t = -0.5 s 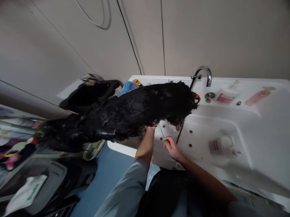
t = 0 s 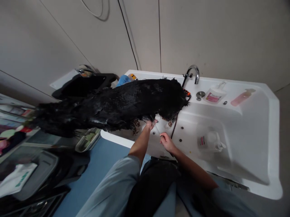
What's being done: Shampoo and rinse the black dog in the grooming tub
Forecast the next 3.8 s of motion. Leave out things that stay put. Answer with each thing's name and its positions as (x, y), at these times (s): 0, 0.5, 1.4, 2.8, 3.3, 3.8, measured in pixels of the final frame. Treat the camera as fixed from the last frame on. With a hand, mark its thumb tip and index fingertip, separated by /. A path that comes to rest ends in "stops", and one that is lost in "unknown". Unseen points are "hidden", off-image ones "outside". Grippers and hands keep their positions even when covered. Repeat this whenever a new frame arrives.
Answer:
dark rubber water hose with orange connector: (174, 129) (181, 159) hidden (171, 130) (183, 130) (185, 159)
right hand: (160, 137)/(160, 136) (180, 131)/(179, 132) unknown

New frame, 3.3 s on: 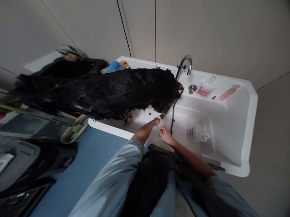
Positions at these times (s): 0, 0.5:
dark rubber water hose with orange connector: (173, 121) (172, 146)
right hand: (160, 129)/(159, 129) (172, 119)/(172, 120)

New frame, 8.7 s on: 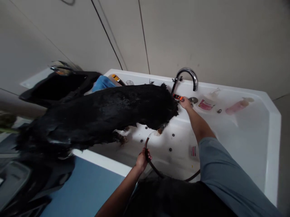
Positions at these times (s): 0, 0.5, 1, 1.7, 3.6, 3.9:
dark rubber water hose with orange connector: (159, 174) (207, 163) (207, 172) (206, 186) (209, 167) (209, 167)
left hand: (146, 143)/(147, 149) (161, 146)/(159, 148) (149, 137)/(148, 137) (140, 138)/(140, 138) (152, 135)/(150, 136) (151, 134)/(150, 134)

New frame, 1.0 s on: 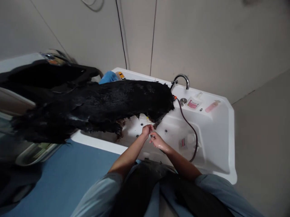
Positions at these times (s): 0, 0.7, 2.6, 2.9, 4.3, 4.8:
left hand: (152, 125)/(152, 125) (144, 126)/(144, 126) (152, 126)/(151, 126) (151, 125)/(151, 125) (151, 118)/(150, 119) unknown
right hand: (151, 138)/(149, 134) (160, 139)/(157, 136) (155, 135)/(153, 134) (154, 135)/(153, 134) (154, 132)/(152, 131) (154, 133)/(153, 132)

